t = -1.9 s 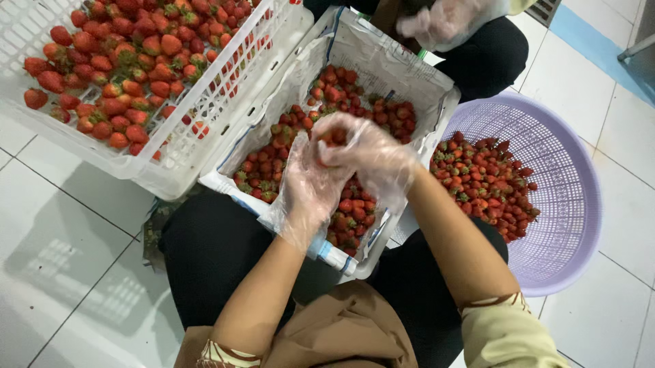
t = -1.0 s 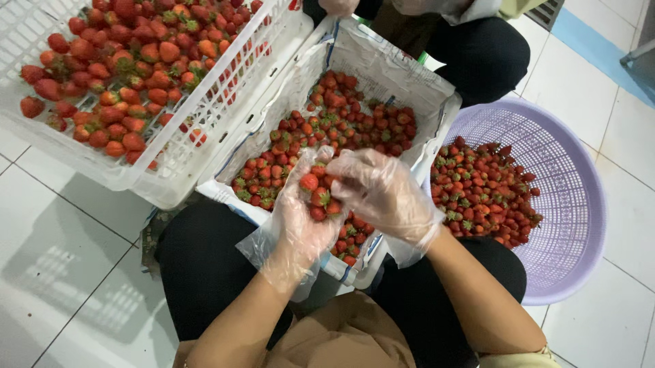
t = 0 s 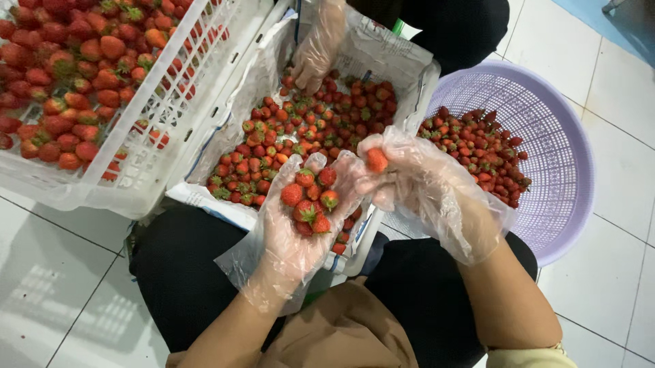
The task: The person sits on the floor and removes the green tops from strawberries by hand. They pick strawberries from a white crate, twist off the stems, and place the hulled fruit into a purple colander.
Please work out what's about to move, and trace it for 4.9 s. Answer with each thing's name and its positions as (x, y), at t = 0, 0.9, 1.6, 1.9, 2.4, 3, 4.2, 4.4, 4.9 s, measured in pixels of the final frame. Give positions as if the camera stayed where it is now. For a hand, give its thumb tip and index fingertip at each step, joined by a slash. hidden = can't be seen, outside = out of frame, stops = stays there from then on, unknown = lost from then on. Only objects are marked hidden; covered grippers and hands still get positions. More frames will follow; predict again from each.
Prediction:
handful of strawberries: (310, 199) (301, 204) (305, 203) (302, 204) (294, 200) (287, 194) (290, 196) (292, 188) (295, 197)
left hand: (289, 165)/(312, 164) (281, 168)/(308, 166) (284, 168)/(308, 167) (281, 168)/(301, 167) (274, 164)/(296, 163) (263, 162)/(287, 152) (269, 162)/(290, 154) (278, 170)/(298, 161) (274, 163)/(294, 154)
right hand: (389, 147)/(368, 155) (386, 149)/(359, 161) (385, 155)/(381, 142) (316, 208)/(312, 192) (373, 135)/(347, 149) (458, 149)/(471, 115) (326, 172)/(326, 188) (291, 214)/(303, 196) (353, 148)/(338, 180)

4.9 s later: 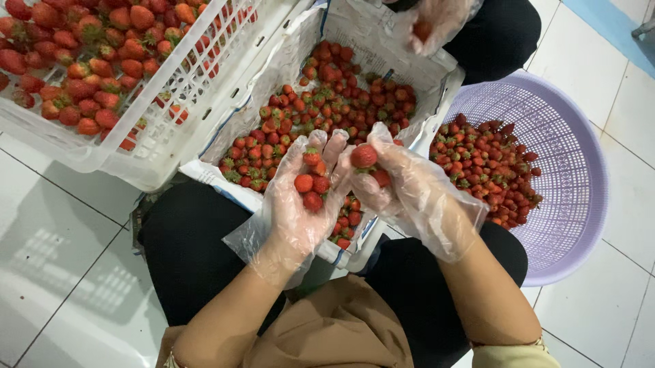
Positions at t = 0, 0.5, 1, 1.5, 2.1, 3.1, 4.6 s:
handful of strawberries: (312, 181) (317, 183) (318, 187) (313, 182) (316, 191) (315, 188) (311, 199)
left hand: (294, 145)/(315, 139) (305, 152)/(322, 143) (313, 150)/(325, 136) (299, 148)/(324, 128) (303, 155)/(338, 136) (299, 157)/(328, 137) (303, 153)/(321, 138)
right hand: (375, 137)/(357, 168) (365, 148)/(364, 163) (348, 149)/(338, 156) (390, 131)/(365, 146) (352, 159)/(349, 158) (320, 184)/(314, 166) (346, 146)/(340, 139)

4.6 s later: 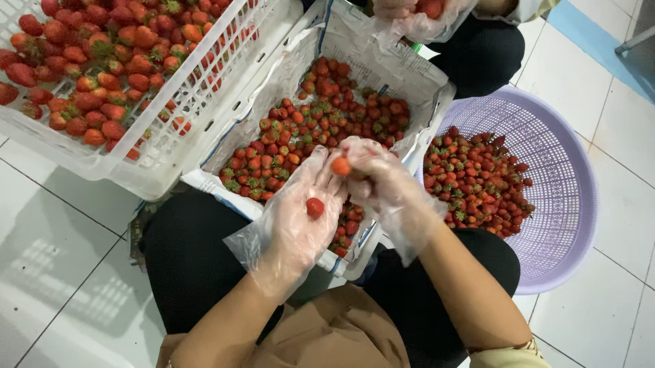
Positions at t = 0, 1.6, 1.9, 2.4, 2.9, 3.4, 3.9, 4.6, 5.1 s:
handful of strawberries: hidden hidden hidden hidden hidden hidden (329, 154) (299, 190) (307, 185)
left hand: (308, 163)/(324, 149) (207, 156)/(221, 124) (219, 159)/(236, 137) (234, 152)/(254, 131) (235, 152)/(253, 130) (239, 150)/(256, 131) (283, 159)/(299, 151) (275, 156)/(304, 146) (274, 159)/(293, 152)
right hand: (349, 157)/(343, 150) (405, 146)/(409, 127) (295, 203)/(289, 160) (310, 179)/(307, 152) (328, 202)/(316, 157) (333, 190)/(320, 170) (312, 175)/(316, 151) (307, 183)/(296, 172) (366, 127)/(336, 140)

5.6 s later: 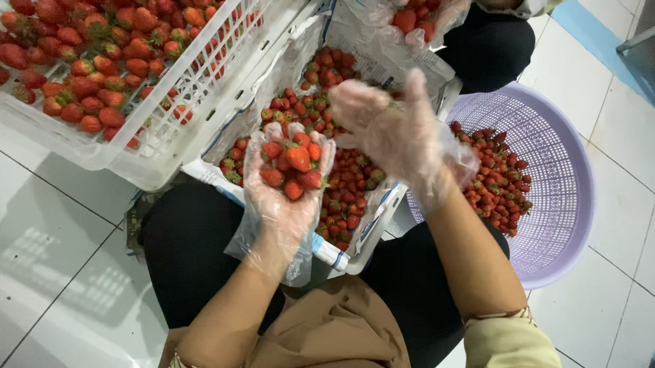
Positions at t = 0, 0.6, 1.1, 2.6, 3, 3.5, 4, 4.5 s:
handful of strawberries: (293, 165) (286, 163) (287, 166) (295, 178) (292, 171) (294, 177) stops
few strawberries: hidden hidden hidden hidden (348, 153) (376, 158) (375, 155) (374, 153)
left hand: (250, 142)/(273, 133) (244, 139)/(266, 132) (248, 142)/(273, 135) (267, 153)/(283, 144) (259, 148)/(281, 142) (261, 150)/(281, 149) (263, 146)/(285, 138) (262, 149)/(285, 150)
right hand: (415, 84)/(351, 87) (360, 118)/(351, 108) (313, 189)/(314, 168) (308, 199)/(315, 177) (359, 153)/(337, 134) (391, 130)/(367, 129) (321, 175)/(328, 155) (366, 127)/(352, 139)

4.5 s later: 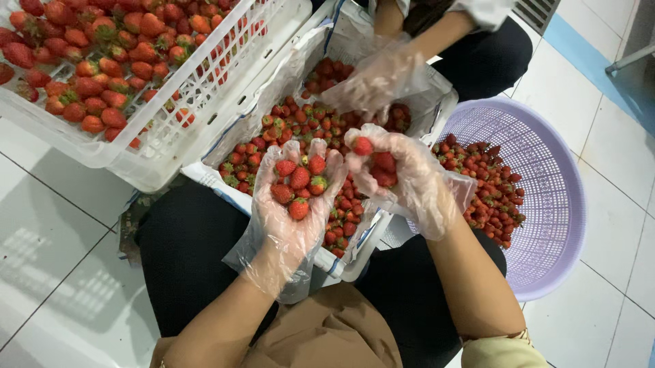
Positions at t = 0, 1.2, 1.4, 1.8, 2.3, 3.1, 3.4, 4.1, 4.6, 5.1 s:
handful of strawberries: (298, 184) (312, 187) (311, 188) (308, 187) (313, 184) (325, 197) (324, 198) (311, 192) (307, 189) (313, 200)
few strawberries: (377, 162) (369, 157) (386, 141) (420, 128) hidden hidden hidden hidden hidden hidden
left hand: (268, 154)/(291, 155) (296, 151)/(310, 151) (291, 151)/(309, 150) (288, 151)/(312, 149) (293, 151)/(317, 149) (319, 156)/(335, 155) (323, 161)/(340, 159) (299, 160)/(310, 158) (289, 157)/(309, 156) (298, 162)/(321, 149)
right hand: (370, 137)/(356, 147) (341, 164)/(342, 169) (386, 103)/(368, 135) (428, 92)/(416, 104) (568, 94)/(572, 93) (378, 132)/(356, 130) (421, 128)/(388, 126) (404, 96)/(398, 98) (306, 153)/(291, 133) (374, 141)/(359, 118)

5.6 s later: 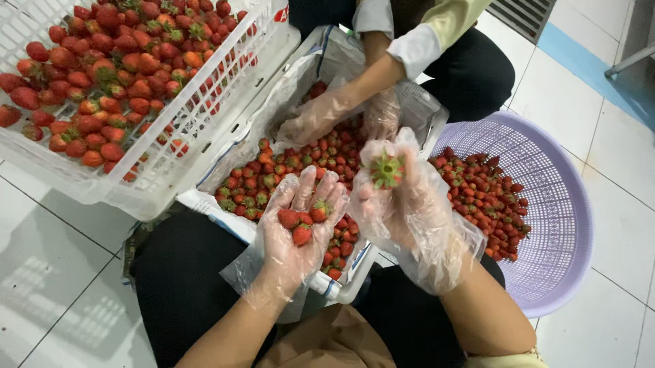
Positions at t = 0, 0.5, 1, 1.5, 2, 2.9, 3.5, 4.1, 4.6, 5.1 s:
few strawberries: (385, 170) (367, 156) (321, 199) (371, 180) (361, 175) (359, 174) (358, 174) (364, 167) stops
left hand: (285, 184)/(307, 172) (278, 184)/(302, 162) (277, 181)/(309, 159) (274, 177)/(308, 157) (278, 181)/(306, 161) (294, 189)/(318, 168) (298, 187)/(317, 168) (290, 181)/(317, 160) (285, 189)/(305, 155) (306, 196)/(302, 186)
right hand: (413, 156)/(385, 155) (392, 149)/(371, 136) (310, 218)/(307, 199) (390, 135)/(353, 184) (367, 140)/(326, 155) (301, 224)/(304, 210) (361, 136)/(339, 167) (375, 127)/(342, 164) (368, 134)/(341, 161) (374, 135)/(339, 142)

